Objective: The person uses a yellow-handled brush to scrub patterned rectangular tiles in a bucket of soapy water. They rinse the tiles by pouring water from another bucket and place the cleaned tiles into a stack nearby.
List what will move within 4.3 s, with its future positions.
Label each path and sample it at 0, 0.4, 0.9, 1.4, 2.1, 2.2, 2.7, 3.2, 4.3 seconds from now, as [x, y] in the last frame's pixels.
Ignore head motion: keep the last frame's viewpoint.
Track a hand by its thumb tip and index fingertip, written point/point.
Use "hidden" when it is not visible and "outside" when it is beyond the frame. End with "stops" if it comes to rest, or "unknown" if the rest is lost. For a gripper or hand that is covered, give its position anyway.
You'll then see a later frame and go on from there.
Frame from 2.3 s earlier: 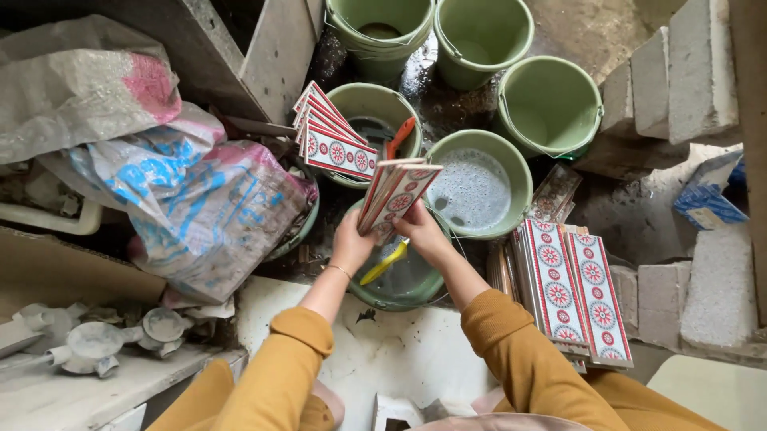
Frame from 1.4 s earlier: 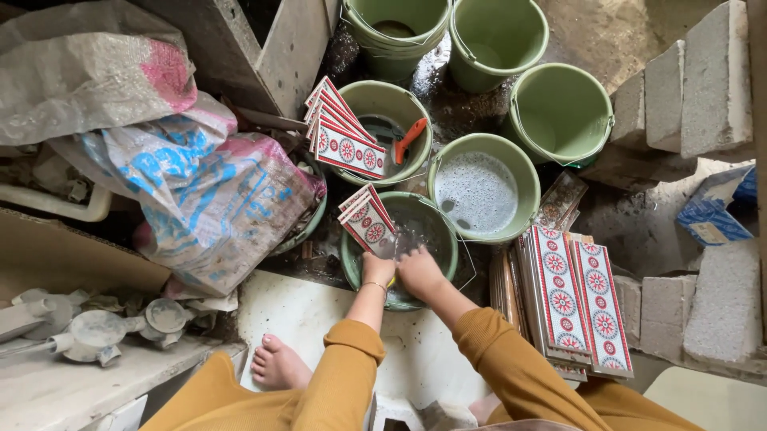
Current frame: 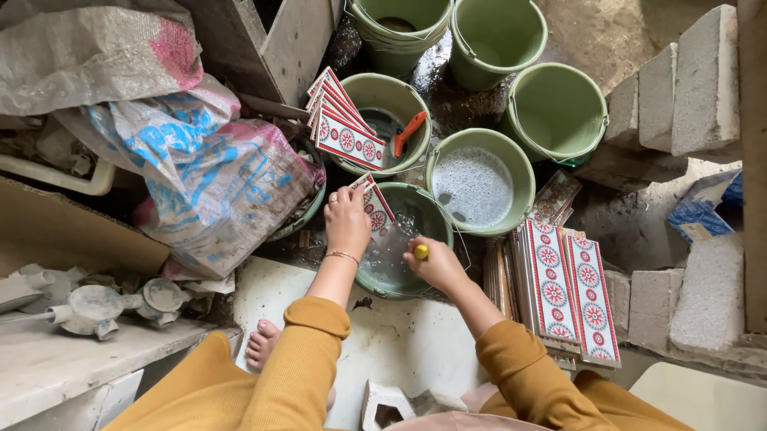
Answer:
yellow-handled brush: [419, 250] [425, 245] [416, 216] [416, 232] [401, 249] [401, 248] [406, 232] [413, 253] [411, 225]
left hand: [362, 217]/[361, 192] [359, 212]/[351, 199] [381, 212]/[381, 205] [371, 203]/[367, 197] [369, 191]/[364, 194] [366, 190]/[361, 197] [376, 198]/[378, 199] [368, 207]/[368, 200] [374, 197]/[377, 202]
right hand: [406, 261]/[408, 255] [414, 247]/[416, 240] [423, 216]/[423, 219] [426, 235]/[427, 234] [402, 256]/[403, 252] [403, 252]/[406, 249] [407, 243]/[410, 241] [415, 257]/[417, 254] [407, 229]/[410, 223]

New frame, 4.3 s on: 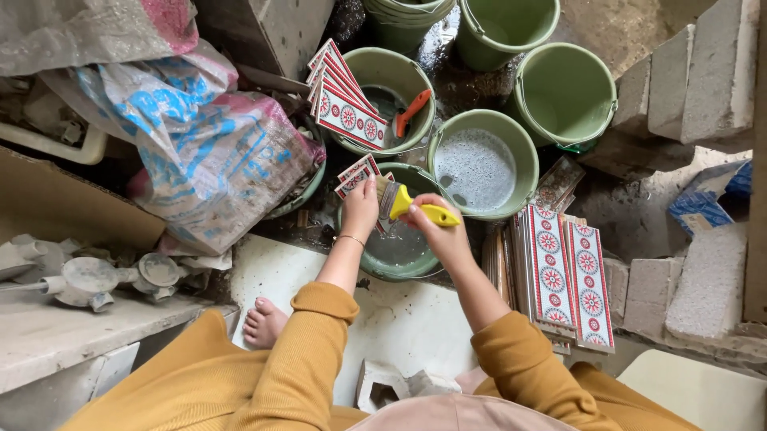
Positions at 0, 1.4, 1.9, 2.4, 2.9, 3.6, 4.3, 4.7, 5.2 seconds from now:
yellow-handled brush: [411, 205] [419, 223] [417, 227] [415, 218] [431, 198] [446, 205] [428, 227] [427, 223] [420, 202]
single red-patterned tile: [380, 204] [383, 202] [383, 201] [383, 202] [392, 190] [379, 164] [385, 202] stops
left hand: [374, 176]/[377, 182] [368, 187]/[371, 183] [369, 186]/[370, 182] [375, 192]/[368, 182] [376, 165]/[373, 159] [349, 134]/[345, 127] [368, 187]/[365, 180] [382, 191]/[381, 180] [379, 185]/[377, 182]
right hand: [407, 209]/[410, 203] [419, 222]/[420, 220] [415, 227]/[418, 225] [410, 222]/[412, 219] [432, 196]/[432, 193] [444, 205]/[445, 202] [423, 231]/[425, 225] [419, 228]/[421, 221] [423, 206]/[424, 201]

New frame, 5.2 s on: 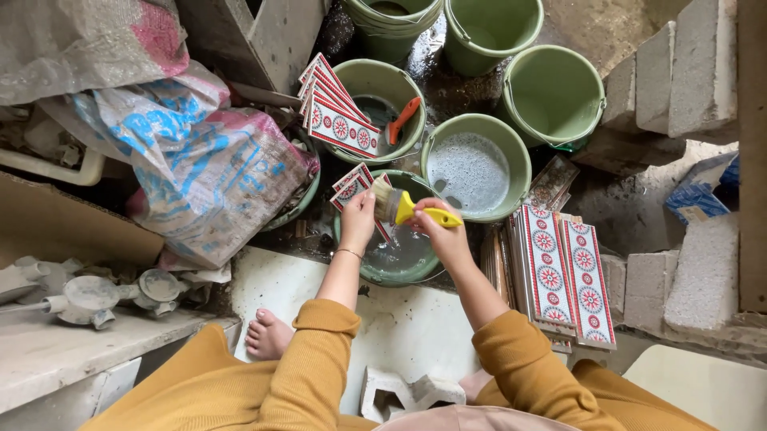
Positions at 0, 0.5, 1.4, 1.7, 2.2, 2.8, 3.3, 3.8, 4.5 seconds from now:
yellow-handled brush: [412, 208] [468, 192] [409, 237] [412, 207] [407, 211] [409, 212] [414, 220] [416, 231] [431, 194]
single red-patterned tile: [382, 210] [401, 220] [378, 212] [381, 215] [376, 207] [371, 207] [365, 203] [367, 204] [380, 211]
left hand: [373, 192]/[370, 190] [381, 206]/[397, 188] [369, 199]/[360, 186] [364, 188]/[373, 193] [368, 193]/[367, 195] [360, 189]/[355, 187] [351, 182]/[347, 178] [348, 183]/[346, 179] [373, 201]/[373, 194]
right hand: [415, 212]/[416, 207] [469, 196]/[465, 189] [403, 247]/[402, 241] [415, 208]/[411, 202] [412, 212]/[410, 207] [416, 214]/[413, 210] [416, 222]/[413, 215] [419, 229]/[417, 227] [435, 191]/[433, 188]

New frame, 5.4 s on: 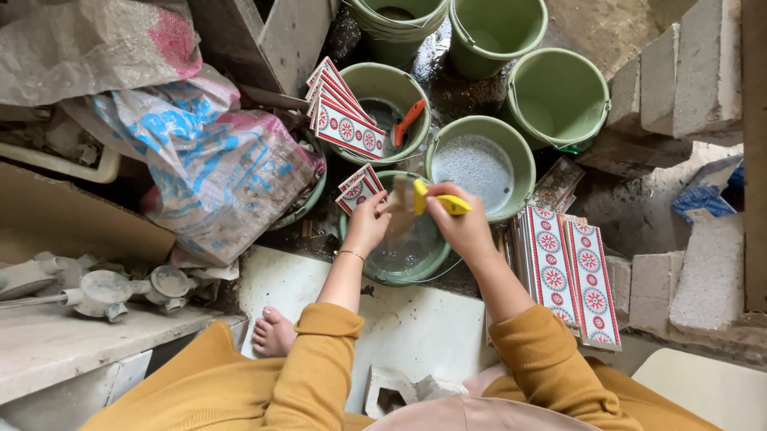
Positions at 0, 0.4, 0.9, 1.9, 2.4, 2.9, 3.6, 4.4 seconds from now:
yellow-handled brush: [429, 199] [436, 192] [450, 189] [429, 228] [429, 209] [428, 233] [428, 232] [460, 192]
single red-patterned tile: [398, 215] [399, 216] [398, 212] [370, 198] [382, 197] [378, 203] [393, 220] [412, 204]
left hand: [389, 218]/[387, 193] [390, 217]/[386, 192] [392, 220]/[390, 204] [352, 186]/[349, 181] [360, 181]/[360, 182] [366, 190]/[358, 185] [388, 220]/[399, 183] [395, 191]/[396, 188]
right hand: [429, 202]/[424, 194] [435, 197]/[429, 189] [454, 185]/[451, 183] [421, 238]/[420, 232] [438, 206]/[437, 205] [419, 239]/[419, 234] [418, 233]/[419, 227] [477, 178]/[473, 186]

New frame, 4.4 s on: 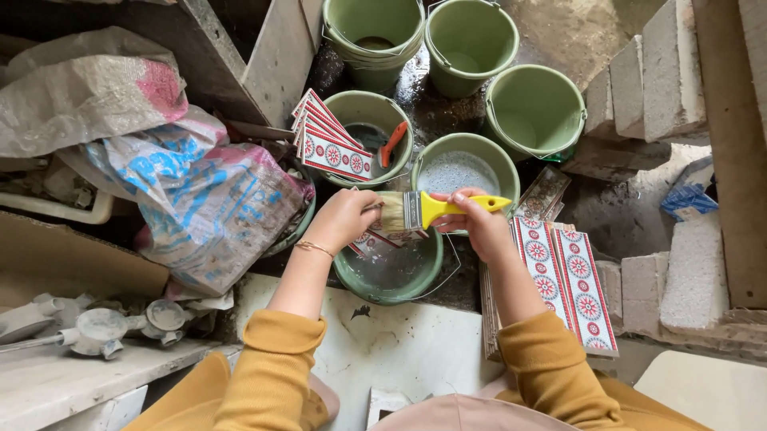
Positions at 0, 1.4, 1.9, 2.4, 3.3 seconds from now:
yellow-handled brush: [439, 210] [418, 232] [417, 241] [416, 219] [388, 246]
single red-patterned tile: [395, 224] [345, 223] [347, 213] [343, 219] [339, 124]
left hand: [378, 212]/[380, 209] [313, 197]/[310, 205] [310, 186]/[307, 194] [309, 196]/[304, 204] [317, 96]/[307, 112]
right hand: [455, 195]/[452, 202] [418, 232]/[413, 227] [410, 240]/[408, 235] [418, 221]/[414, 216] [387, 221]/[386, 202]

